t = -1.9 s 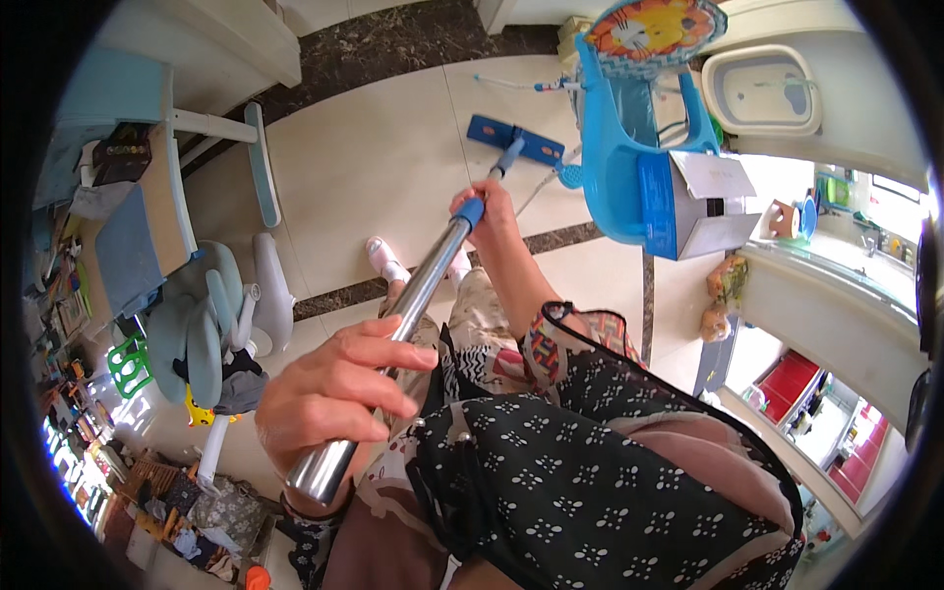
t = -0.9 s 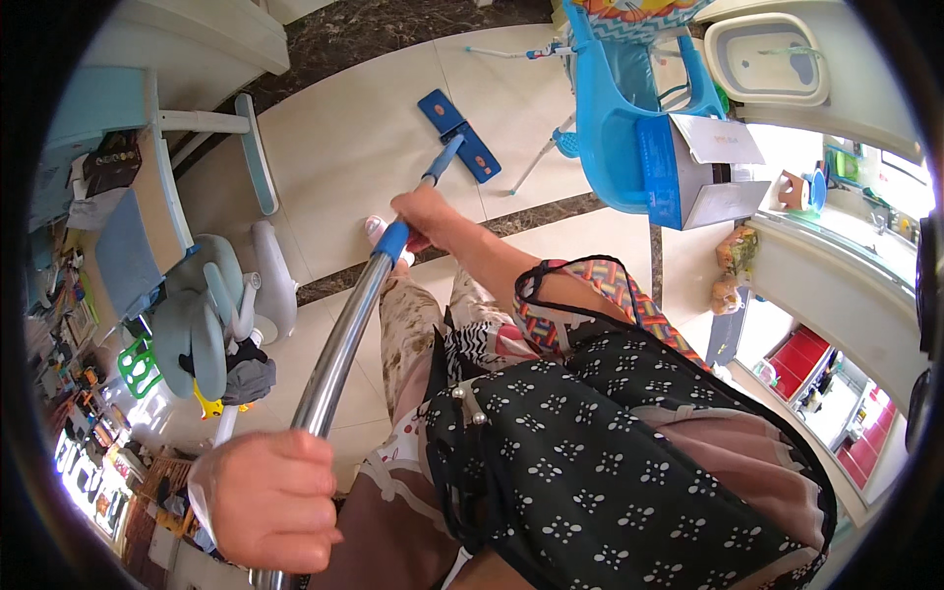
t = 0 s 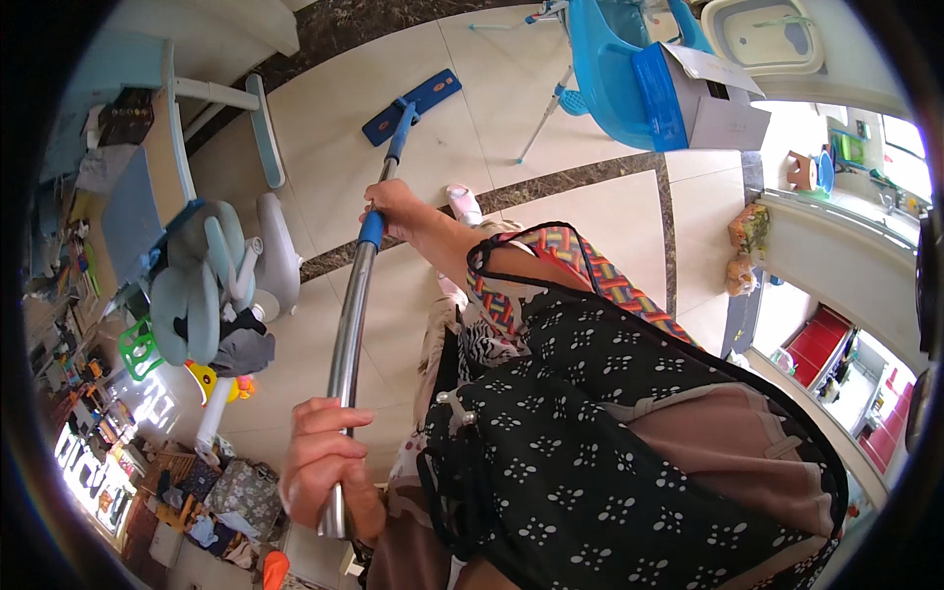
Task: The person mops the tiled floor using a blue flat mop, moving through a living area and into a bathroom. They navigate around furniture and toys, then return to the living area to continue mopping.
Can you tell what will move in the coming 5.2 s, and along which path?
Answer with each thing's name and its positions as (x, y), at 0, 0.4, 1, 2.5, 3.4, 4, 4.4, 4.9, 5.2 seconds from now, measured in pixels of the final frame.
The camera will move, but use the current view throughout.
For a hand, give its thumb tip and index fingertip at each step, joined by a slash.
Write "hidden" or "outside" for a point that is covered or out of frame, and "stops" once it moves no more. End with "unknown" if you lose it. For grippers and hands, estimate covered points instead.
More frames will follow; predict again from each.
blue flat mop with steel handle: (372, 230) (377, 380) (547, 334) (646, 331) (752, 290) (795, 292) (810, 241) (787, 157) (800, 164)
left hand: (358, 462)/(357, 463) (320, 559)/(331, 560) (462, 420)/(460, 422) (624, 421)/(625, 417) (803, 389)/(802, 381) (837, 374)/(837, 369) (841, 342)/(846, 336) (833, 245)/(837, 241) (861, 232)/(856, 232)
right hand: (364, 195)/(370, 197) (374, 319)/(379, 322) (541, 296)/(546, 299) (622, 292)/(623, 295) (703, 249)/(703, 251) (753, 254)/(753, 257) (766, 198)/(766, 202) (733, 122)/(736, 127) (743, 131)/(744, 134)

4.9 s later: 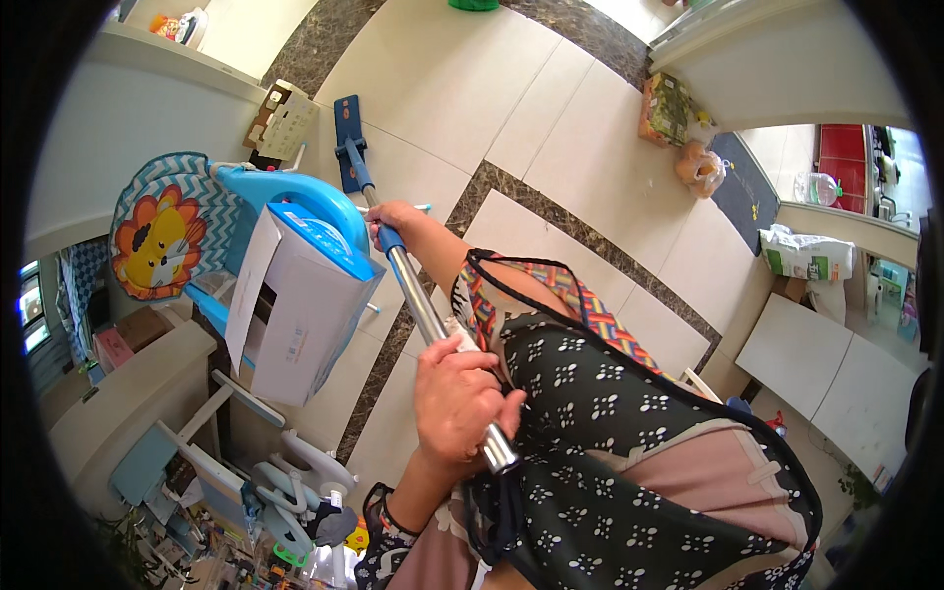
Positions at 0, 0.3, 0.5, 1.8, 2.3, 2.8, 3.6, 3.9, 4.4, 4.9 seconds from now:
blue flat mop with steel handle: (389, 240) (387, 253) (453, 266) (659, 311) (598, 445) (542, 448) (564, 462) (561, 451) (672, 361) (703, 359)
left hand: (520, 390)/(500, 403) (427, 472)/(409, 475) (456, 509)/(433, 502) (687, 502)/(677, 500) outside outside outside/(537, 589) (526, 578)/(523, 571) (658, 492)/(653, 483) (729, 488)/(723, 486)
right hand: (364, 217)/(370, 219) (369, 227)/(373, 229) (430, 229)/(433, 233) (607, 256)/(607, 265) (530, 383)/(530, 379) (515, 397)/(522, 405) (541, 407)/(545, 413) (543, 400)/(547, 406) (646, 315)/(649, 317) (653, 314)/(655, 320)

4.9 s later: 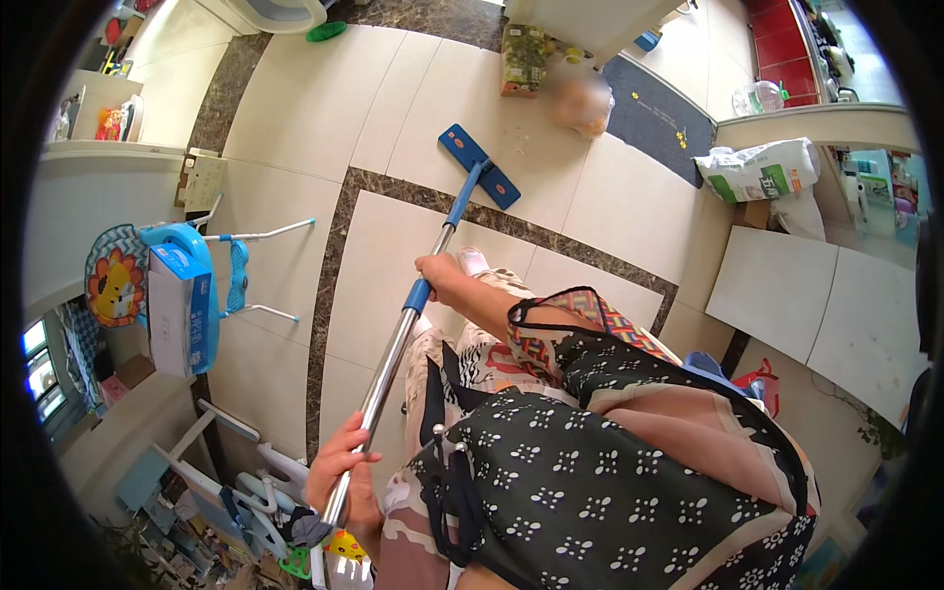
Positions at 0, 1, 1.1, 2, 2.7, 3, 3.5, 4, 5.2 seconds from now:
blue flat mop with steel handle: (417, 296) (373, 239) (361, 239) (248, 28) outside outside outside outside hidden
left hand: (365, 462)/(363, 456) (271, 398)/(257, 394) (252, 396)/(239, 393) (103, 134)/(100, 130) outside outside outside outside unknown
right hand: (417, 264)/(424, 269) (397, 219)/(401, 221) (389, 218)/(393, 221) (303, 41)/(311, 42) outside outside outside outside outside

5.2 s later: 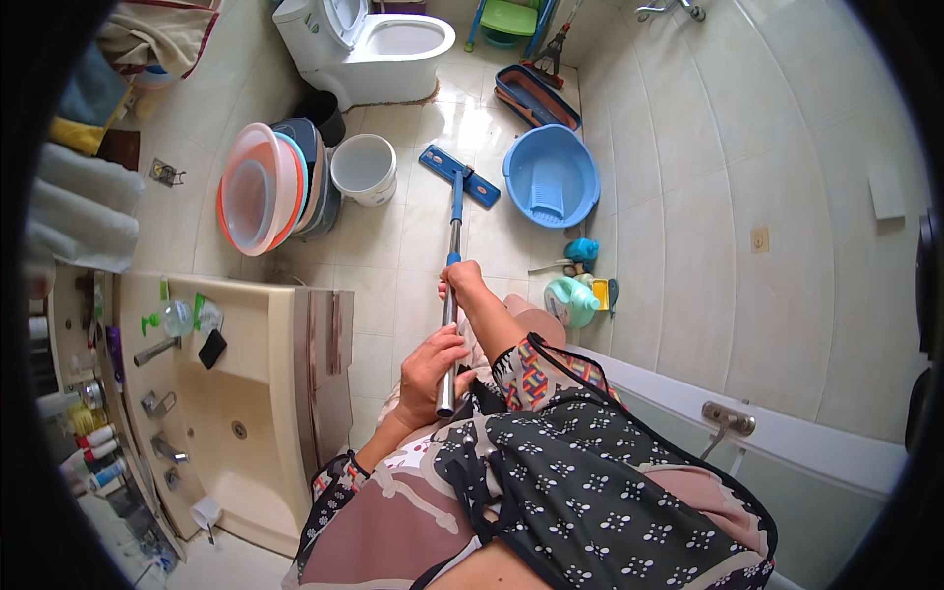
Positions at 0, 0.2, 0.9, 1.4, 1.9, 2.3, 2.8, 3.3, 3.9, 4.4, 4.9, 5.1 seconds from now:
blue flat mop with steel handle: (453, 260) (440, 201) (451, 71) (466, 18) (458, 31) (440, 32) (424, 38) (428, 41) outside (530, 10) (552, 8) (555, 5)
left hand: (472, 371)/(464, 352) (432, 287)/(429, 270) (433, 59)/(431, 54) (477, 10)/outside (466, 9)/(449, 5) outside outside outside/(368, 7) outside outside outside outside
right hand: (444, 273)/(443, 274) (425, 226)/(425, 225) (438, 98)/(438, 103) (453, 42)/(455, 46) (449, 63)/(447, 68) (431, 71)/(429, 74) (419, 78)/(419, 81) (426, 79)/(431, 81) (450, 17)/(453, 24) (517, 46)/(520, 49) (542, 42)/(541, 43) (543, 40)/(543, 42)

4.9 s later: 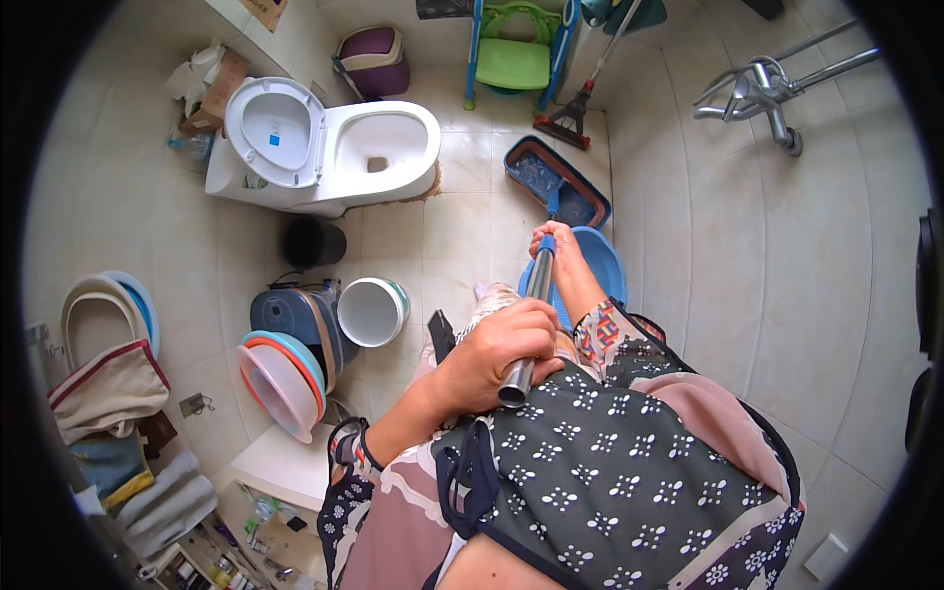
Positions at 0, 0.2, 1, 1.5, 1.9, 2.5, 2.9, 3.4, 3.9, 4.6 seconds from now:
blue flat mop with steel handle: (546, 245) (549, 250) (531, 258) (518, 271) (518, 269) (516, 273) (508, 274) (508, 257) (510, 279) (509, 263)
left hand: (563, 367)/(546, 358) (562, 384)/(546, 376) (534, 380)/(519, 372) (497, 437)/(478, 427) (506, 403)/(489, 396) (494, 412)/(486, 404) (475, 424)/(460, 421) (486, 369)/(472, 364) (486, 432)/(469, 431) (483, 382)/(469, 372)
right hand: (541, 225)/(541, 229) (542, 227)/(543, 230) (527, 233)/(530, 237) (526, 235)/(528, 240) (520, 242)/(522, 247) (526, 241)/(528, 246) (518, 242)/(520, 248) (515, 232)/(516, 237) (527, 240)/(528, 250) (517, 234)/(517, 241)

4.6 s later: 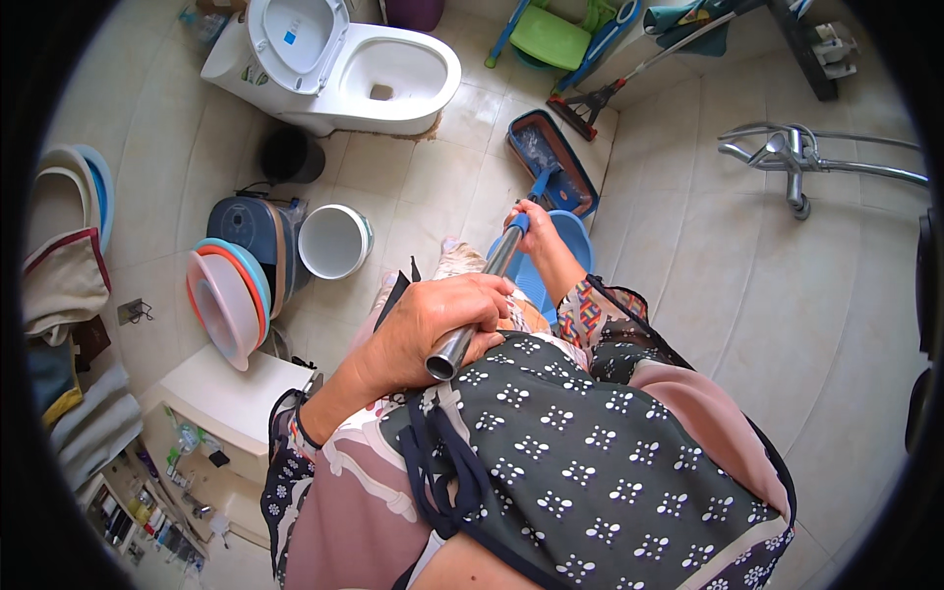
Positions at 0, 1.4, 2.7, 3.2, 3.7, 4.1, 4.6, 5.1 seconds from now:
blue flat mop with steel handle: (519, 224) (506, 224) (513, 234) (508, 237) (503, 219) (445, 256) (387, 346) (423, 338)
left hand: (499, 342)/(488, 328) (473, 341)/(462, 327) (481, 369)/(475, 354) (451, 379)/(443, 381) (465, 331)/(457, 321) (337, 386)/(327, 378) (285, 473)/(279, 459) (310, 528)/(305, 515)
right hand: (517, 199)/(516, 206) (513, 198)/(513, 205) (520, 206)/(519, 213) (512, 212)/(514, 217) (508, 201)/(508, 207) (468, 222)/(471, 229) (423, 288)/(425, 299) (488, 247)/(480, 252)

